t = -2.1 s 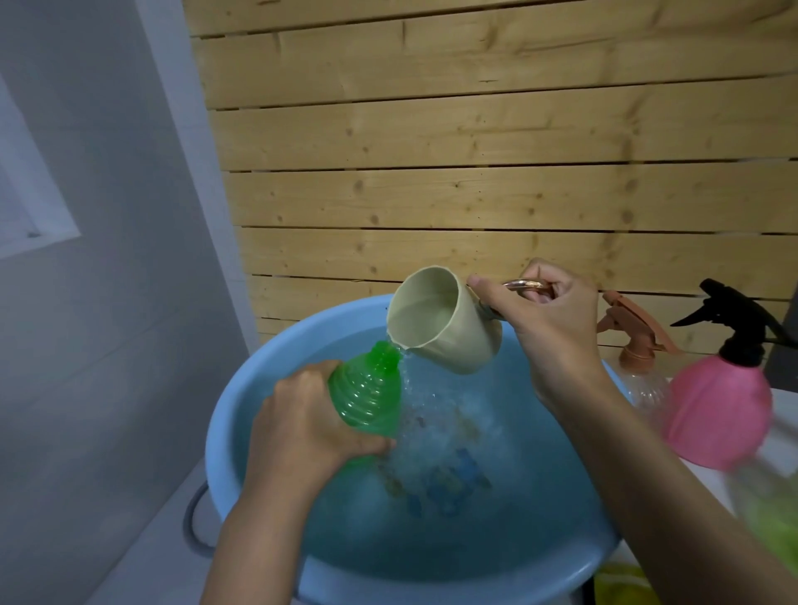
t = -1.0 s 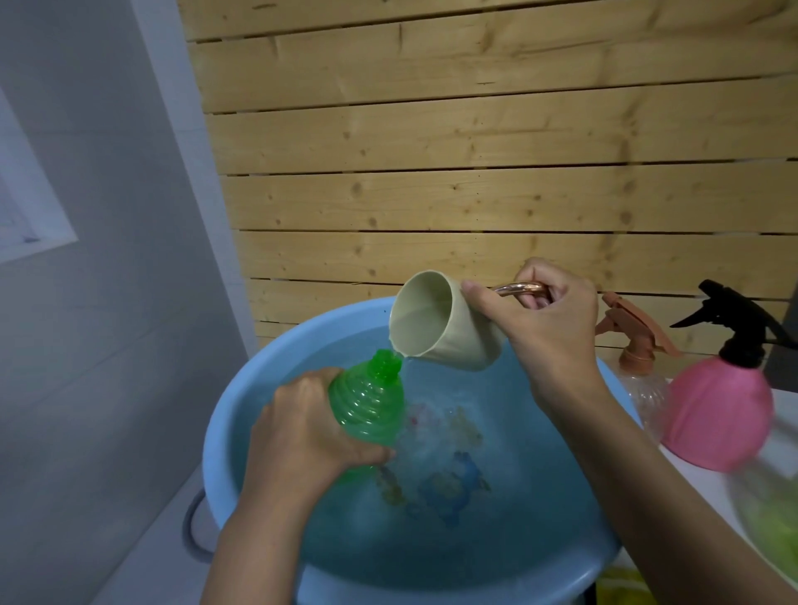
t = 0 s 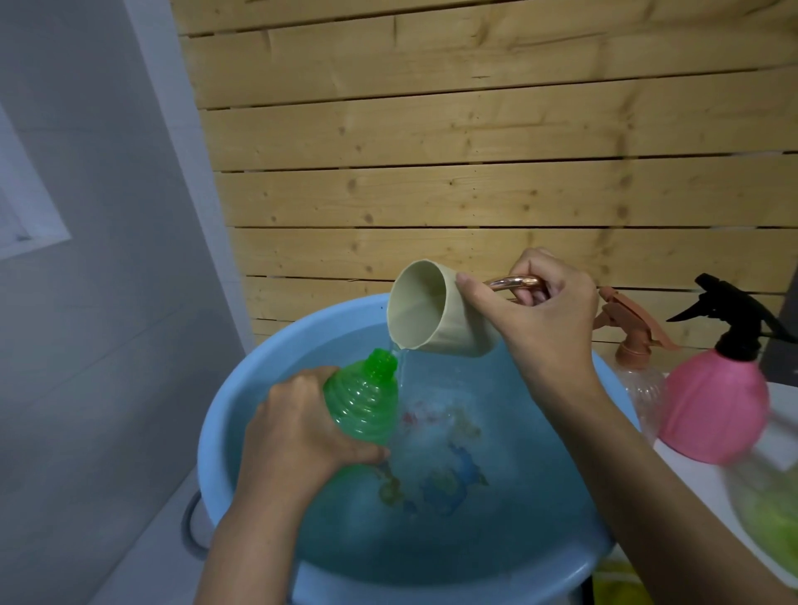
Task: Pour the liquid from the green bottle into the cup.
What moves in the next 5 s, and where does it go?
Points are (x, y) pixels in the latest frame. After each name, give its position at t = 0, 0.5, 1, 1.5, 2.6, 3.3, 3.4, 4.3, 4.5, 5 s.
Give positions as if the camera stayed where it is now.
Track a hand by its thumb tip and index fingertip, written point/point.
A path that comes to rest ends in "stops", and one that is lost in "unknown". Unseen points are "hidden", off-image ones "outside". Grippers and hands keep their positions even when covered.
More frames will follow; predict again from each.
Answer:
cream cup with gold ring handle: (443, 309) (441, 307) (439, 308) (437, 308) (437, 309) (438, 312) (438, 312) (434, 313) (434, 310) (427, 303)
right hand: (461, 275)/(516, 306) (459, 275)/(511, 307) (458, 278)/(517, 312) (452, 280)/(510, 313) (449, 282)/(502, 312) (451, 284)/(502, 312) (451, 283)/(501, 313) (449, 287)/(497, 317) (449, 285)/(496, 315) (437, 290)/(483, 328)

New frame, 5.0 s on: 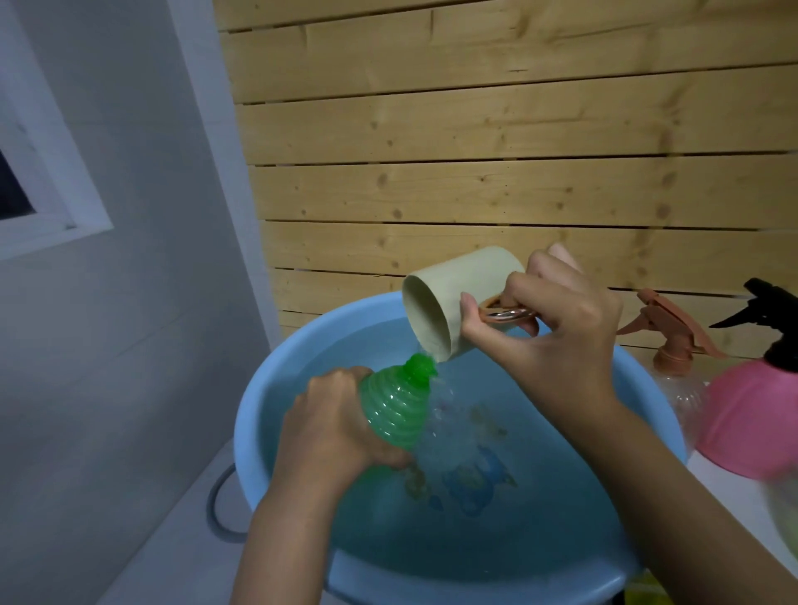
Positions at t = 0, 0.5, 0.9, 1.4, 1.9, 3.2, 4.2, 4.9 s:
cream cup with gold ring handle: (464, 299) (452, 277) (461, 323) (474, 383) (477, 405) (464, 409) (497, 420) (497, 420)
green ribbed bottle: (393, 409) (393, 410) (394, 411) (395, 412) (396, 413) (395, 406) (414, 412) (490, 419)
left hand: (417, 458)/(383, 396) (417, 459)/(383, 398) (418, 455)/(385, 397) (421, 458)/(386, 400) (421, 459)/(390, 400) (430, 459)/(394, 389) (460, 456)/(412, 376) (569, 476)/(487, 372)
right hand: (474, 286)/(522, 326) (458, 291)/(490, 336) (486, 334)/(487, 342) (480, 363)/(495, 368) (478, 377)/(507, 373) (512, 397)/(523, 393) (589, 440)/(583, 440) (750, 540)/(735, 527)

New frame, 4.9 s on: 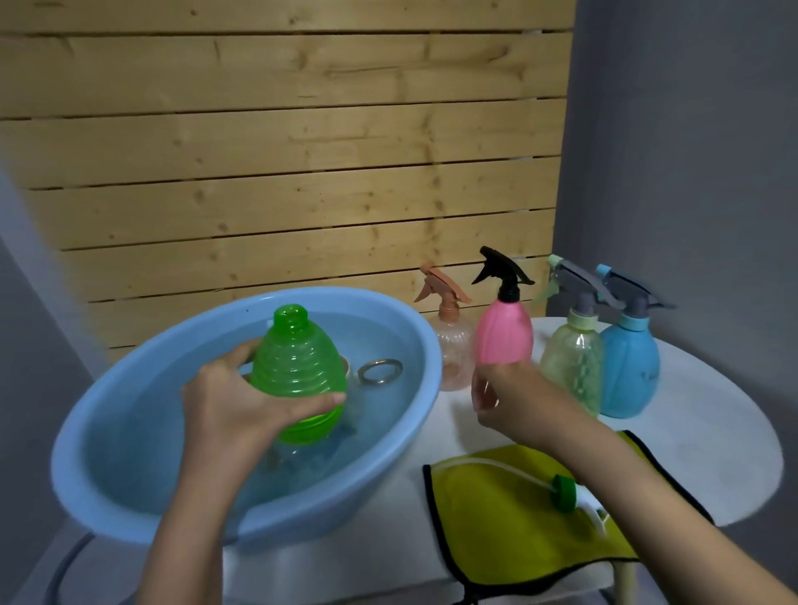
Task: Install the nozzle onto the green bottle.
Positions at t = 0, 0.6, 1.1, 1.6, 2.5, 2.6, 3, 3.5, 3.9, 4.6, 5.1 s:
green ribbed bottle: (299, 377) (370, 360) (378, 358) (378, 361) (371, 361) (371, 361) (370, 364) (375, 363) (362, 365) (308, 364) (284, 368)
white and green spray nozzle: (582, 500) (582, 500) (582, 500) (600, 485) (549, 383) (547, 369) (554, 310) (558, 237) (496, 188) (339, 189) (233, 174)
left hand: (354, 397)/(297, 344) (420, 380)/(359, 325) (430, 379)/(363, 323) (435, 386)/(362, 326) (419, 377)/(355, 326) (418, 375)/(354, 325) (419, 382)/(358, 330) (421, 383)/(368, 332) (407, 384)/(353, 332) (346, 380)/(301, 332) (321, 383)/(278, 343)
right hand: (483, 408)/(475, 403) (511, 465)/(497, 430) (581, 483)/(546, 406) (580, 482)/(561, 425) (540, 406)/(520, 372) (540, 385)/(517, 359) (551, 333)/(510, 307) (520, 273)/(542, 217) (474, 238)/(487, 196) (368, 249)/(364, 210) (300, 240)/(289, 190)

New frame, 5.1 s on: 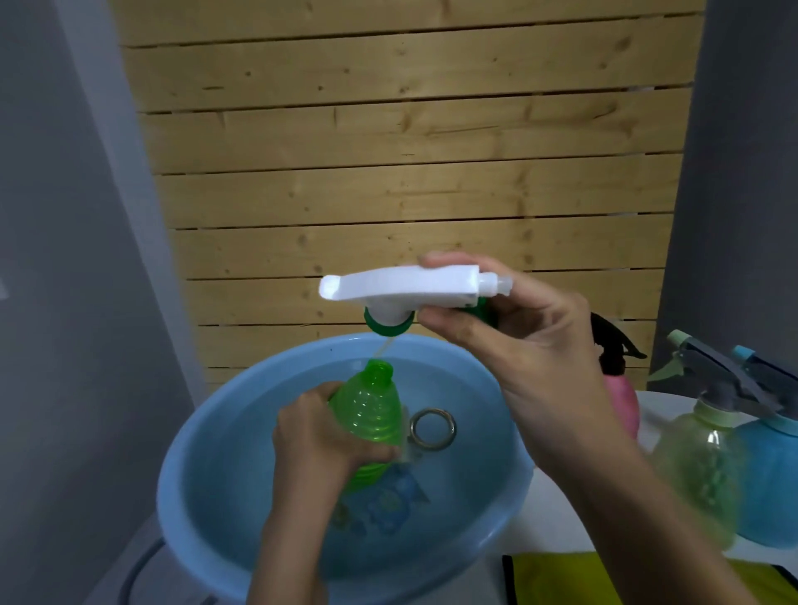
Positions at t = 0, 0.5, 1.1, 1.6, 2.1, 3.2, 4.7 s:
green ribbed bottle: (367, 422) (360, 426) (353, 426) (364, 425) (377, 404) stops
white and green spray nozzle: (415, 288) (434, 267) (520, 271) (450, 311) (403, 310) (379, 290) (386, 305)
left hand: (402, 444)/(362, 394) (398, 445)/(357, 402) (389, 453)/(351, 405) (403, 451)/(365, 399) (422, 430)/(377, 373) (429, 404)/(378, 362) (431, 411)/(386, 382)
right hand: (423, 317)/(422, 270) (439, 299)/(446, 241) (520, 296)/(533, 253) (454, 323)/(455, 291) (406, 320)/(408, 301) (380, 345)/(373, 298) (373, 352)/(356, 332)

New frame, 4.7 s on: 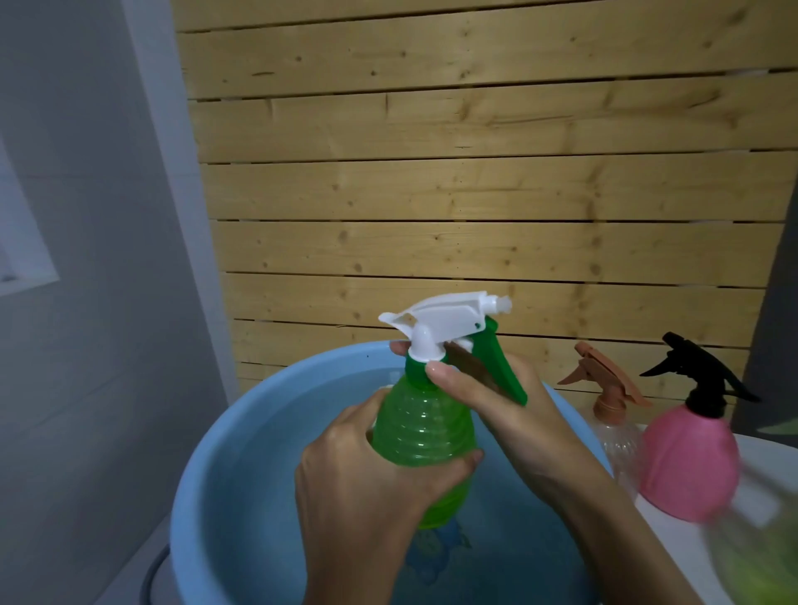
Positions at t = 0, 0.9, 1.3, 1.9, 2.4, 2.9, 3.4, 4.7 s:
green ribbed bottle: (425, 439) (423, 445) (426, 442) (441, 457) (434, 452) (439, 453) (448, 457) hidden
white and green spray nozzle: (446, 319) (437, 326) (411, 316) (429, 323) (429, 320) (421, 320) (423, 322) outside
left hand: (498, 459)/(441, 413) (505, 461)/(444, 416) (502, 453)/(443, 413) (511, 475)/(449, 408) (499, 469)/(432, 384) (508, 455)/(447, 413) (500, 460)/(436, 407) (499, 419)/(516, 413)
right hand: (427, 375)/(406, 348) (401, 396)/(425, 360) (426, 392)/(443, 356) (447, 369)/(421, 340) (390, 390)/(462, 372) (410, 393)/(419, 352) (414, 369)/(408, 361) (733, 346)/(744, 356)

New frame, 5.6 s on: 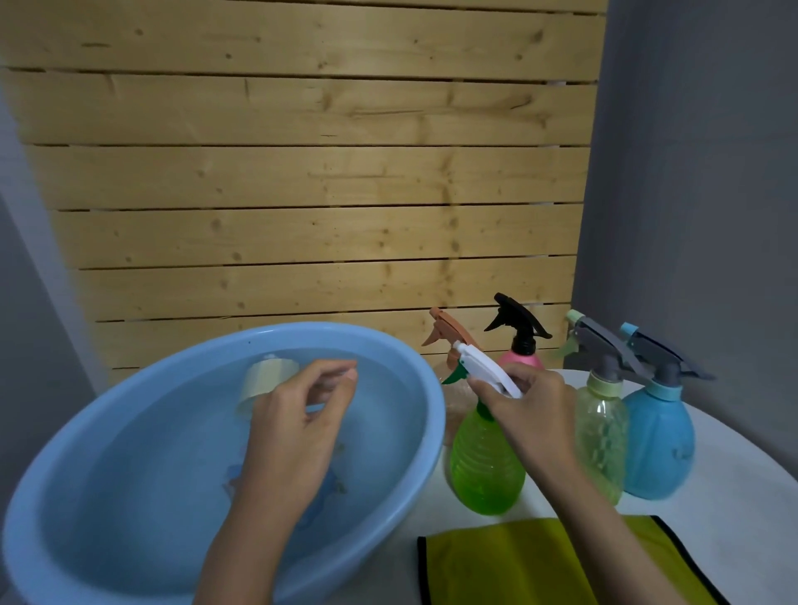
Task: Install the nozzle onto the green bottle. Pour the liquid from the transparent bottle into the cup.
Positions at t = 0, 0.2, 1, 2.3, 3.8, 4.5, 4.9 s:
transparent pale green spray bottle with grey head: (598, 439) (598, 439) (579, 457) (503, 350) (329, 376) (360, 380) (381, 384)
left hand: (349, 371)/(362, 368) (355, 373)/(368, 364) (427, 345)/(417, 320) (562, 384)/(499, 273) (319, 414)/(342, 342) (352, 429)/(379, 349) (359, 423)/(403, 351)
right hand: (472, 376)/(478, 373) (476, 376)/(479, 378) (581, 363)/(565, 336) (549, 257)/(499, 168) (452, 410)/(451, 350) (480, 404)/(492, 384) (464, 419)/(454, 366)

